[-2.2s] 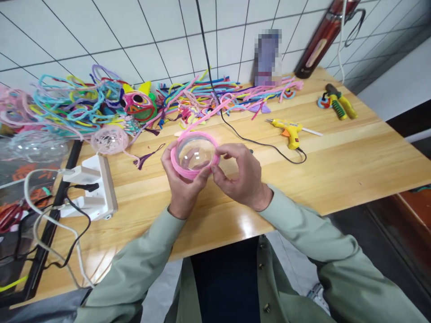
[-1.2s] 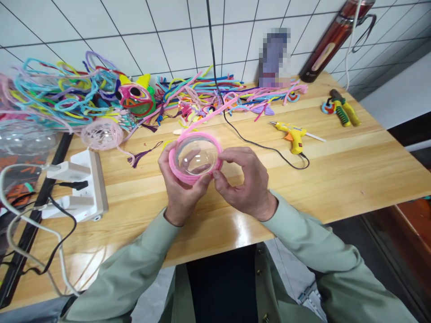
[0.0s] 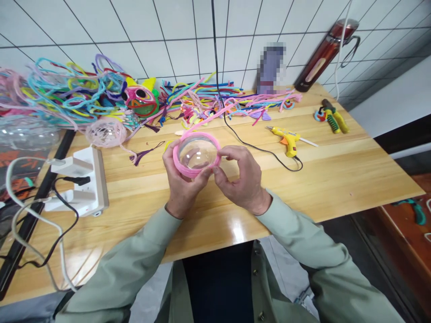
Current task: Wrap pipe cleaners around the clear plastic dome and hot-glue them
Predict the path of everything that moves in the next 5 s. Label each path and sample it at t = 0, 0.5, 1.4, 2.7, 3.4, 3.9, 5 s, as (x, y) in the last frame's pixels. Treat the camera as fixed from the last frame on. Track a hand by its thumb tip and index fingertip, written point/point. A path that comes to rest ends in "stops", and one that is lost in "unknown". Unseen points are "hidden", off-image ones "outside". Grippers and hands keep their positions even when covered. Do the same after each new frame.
left hand: (211, 173)/(181, 142) (211, 171)/(180, 141) (214, 171)/(181, 141) (213, 170)/(183, 141) (213, 169)/(182, 141) (204, 164)/(185, 141) (219, 179)/(181, 143)
right hand: (214, 166)/(216, 153) (228, 165)/(224, 168) (235, 158)/(233, 159) (232, 157)/(233, 147) (244, 152)/(231, 159) (220, 159)/(222, 155) (216, 164)/(218, 165)

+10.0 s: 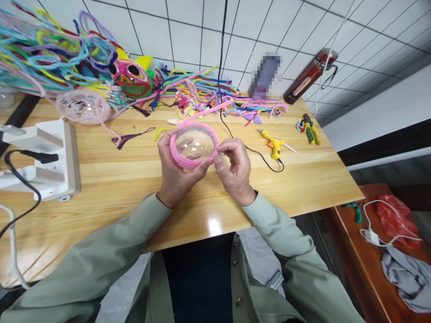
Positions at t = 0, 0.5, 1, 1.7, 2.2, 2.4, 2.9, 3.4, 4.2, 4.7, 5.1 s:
clear plastic dome wrapped with pink pipe cleaners: (194, 146) (206, 157) (208, 163) (211, 163) (210, 156) (208, 153) (188, 150) (190, 155) (194, 160) stops
small yellow hot glue gun: (275, 143) (275, 143) (275, 143) (275, 143) (275, 144) (277, 143) (269, 111) (248, 120) (216, 133) stops
left hand: (215, 170)/(179, 131) (219, 170)/(204, 137) (219, 171)/(210, 141) (216, 173)/(212, 143) (214, 169)/(207, 138) (213, 165)/(206, 134) (198, 164)/(182, 131) (201, 171)/(185, 135) (202, 176)/(194, 140) stops
right hand: (215, 155)/(217, 153) (218, 152)/(211, 147) (209, 162)/(204, 158) (207, 165)/(201, 155) (275, 143)/(281, 150) (273, 143)/(277, 149) (262, 132)/(257, 135) unknown

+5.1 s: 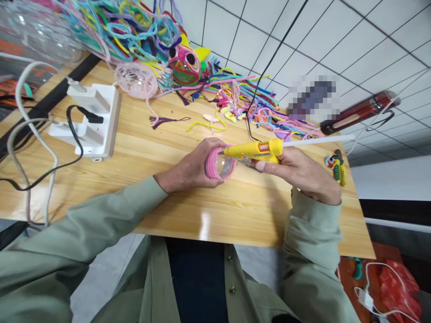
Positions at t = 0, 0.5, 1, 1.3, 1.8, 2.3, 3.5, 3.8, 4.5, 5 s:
small yellow hot glue gun: (257, 151) (257, 150) (269, 147) (316, 134) (299, 170) stops
right hand: (251, 167)/(243, 163) (251, 167)/(245, 164) (260, 166)/(251, 161) (300, 150)/(299, 148) (303, 167)/(307, 172) (237, 157)/(220, 156) (220, 169)/(221, 158) (222, 169)/(221, 158) (221, 171)/(222, 159) (219, 174)/(219, 160)

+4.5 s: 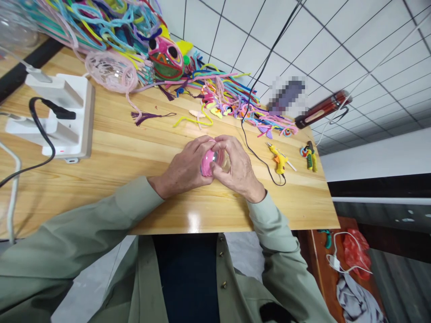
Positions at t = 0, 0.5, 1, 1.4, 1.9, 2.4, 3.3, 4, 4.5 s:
left hand: (209, 172)/(218, 145) (217, 174)/(219, 144) (223, 179)/(226, 150) (222, 175)/(223, 149) (220, 178)/(222, 149) (221, 174)/(225, 148) (218, 175)/(223, 148) (220, 175)/(221, 146) (216, 174)/(221, 146)
right hand: (212, 165)/(212, 153) (211, 167)/(210, 152) (213, 173)/(212, 162) (212, 173)/(213, 159) (212, 172)/(212, 156) (211, 172)/(235, 137) (211, 173)/(223, 145) (209, 171)/(219, 142) (208, 171)/(224, 141)

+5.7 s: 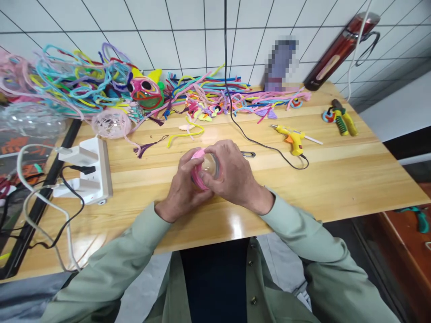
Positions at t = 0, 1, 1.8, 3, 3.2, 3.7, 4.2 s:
left hand: (216, 186)/(204, 159) (215, 186)/(201, 156) (215, 183)/(202, 153) (205, 173)/(193, 150) (205, 175)/(194, 150) (207, 178)/(196, 151) (192, 166)/(196, 152)
right hand: (200, 170)/(200, 155) (198, 177)/(199, 157) (201, 176)/(200, 155) (199, 181)/(202, 152) (199, 181)/(201, 155) (198, 186)/(199, 155) (199, 185)/(202, 156)

